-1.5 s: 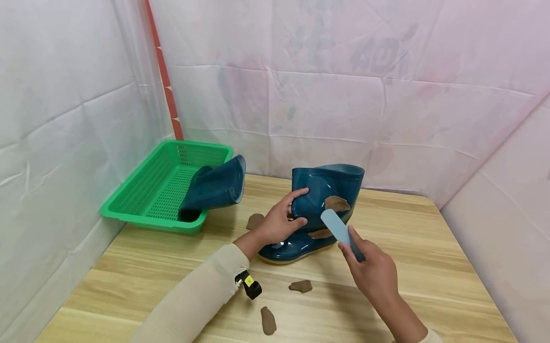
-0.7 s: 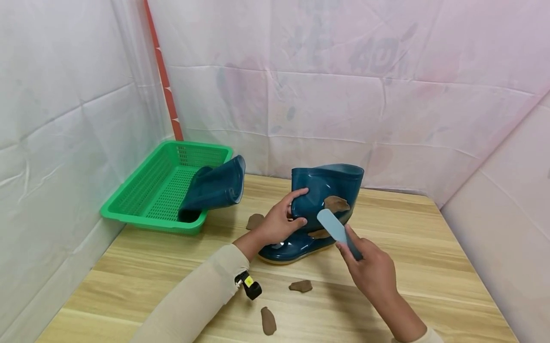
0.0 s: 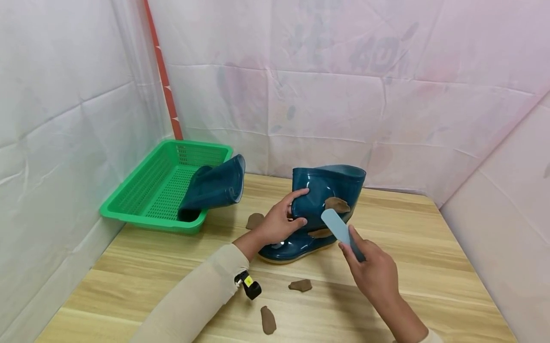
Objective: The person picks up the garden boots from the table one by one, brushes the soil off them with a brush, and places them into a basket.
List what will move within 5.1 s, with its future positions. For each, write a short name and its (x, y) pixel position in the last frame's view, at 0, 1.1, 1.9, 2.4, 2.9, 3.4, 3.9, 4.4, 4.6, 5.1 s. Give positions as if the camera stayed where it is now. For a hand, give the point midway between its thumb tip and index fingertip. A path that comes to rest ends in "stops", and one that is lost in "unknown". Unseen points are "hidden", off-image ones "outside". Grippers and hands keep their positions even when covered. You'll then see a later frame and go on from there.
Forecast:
light blue brush: (341, 232) (341, 227) (336, 225) (347, 226) (343, 230) (343, 225) (343, 225) (340, 216) (341, 220) (344, 221)
right hand: (352, 240) (353, 234) (347, 233) (357, 234) (354, 237) (354, 233) (354, 233) (353, 224) (353, 227) (355, 229)

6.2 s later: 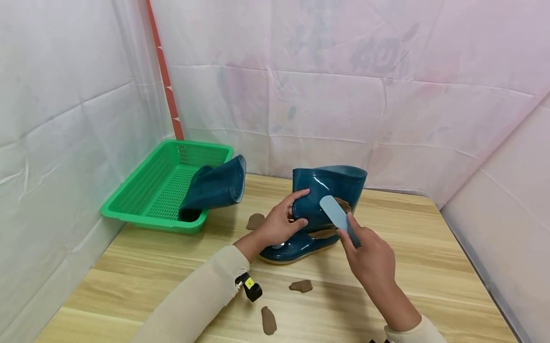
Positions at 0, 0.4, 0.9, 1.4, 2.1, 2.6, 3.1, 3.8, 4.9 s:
light blue brush: (339, 219) (348, 227) (344, 221) (349, 225) (352, 231) (346, 220) (352, 229) (346, 223) (346, 224)
right hand: (351, 227) (359, 234) (355, 228) (360, 233) (363, 237) (357, 227) (364, 237) (357, 229) (358, 232)

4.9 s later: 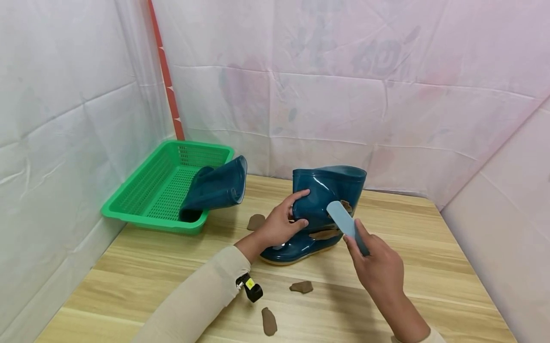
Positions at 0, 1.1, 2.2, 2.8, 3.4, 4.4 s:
light blue brush: (346, 225) (359, 236) (360, 237) (375, 239) (354, 242) (330, 258)
right hand: (358, 233) (370, 243) (373, 245) (388, 247) (367, 250) (342, 262)

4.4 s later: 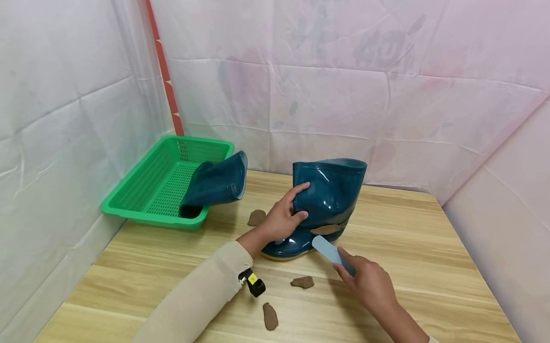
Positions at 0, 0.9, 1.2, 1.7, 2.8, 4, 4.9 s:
light blue brush: (332, 254) (332, 254) (340, 243) (332, 253) (326, 248) (332, 245) (331, 245)

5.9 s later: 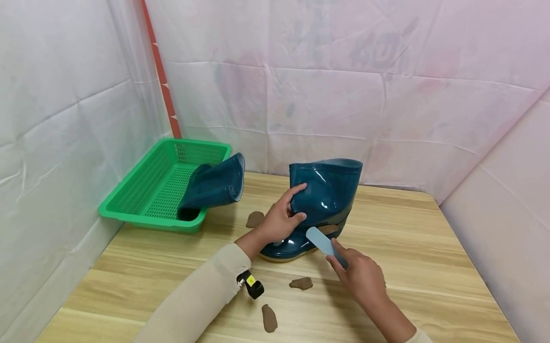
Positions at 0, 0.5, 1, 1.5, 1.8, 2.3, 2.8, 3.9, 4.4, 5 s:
light blue brush: (326, 246) (336, 246) (335, 251) (337, 247) (334, 250) (338, 246) (336, 250) (336, 246) (331, 247) (343, 245)
right hand: (336, 252) (346, 252) (346, 257) (348, 252) (344, 257) (349, 252) (347, 255) (347, 252) (342, 253) (354, 250)

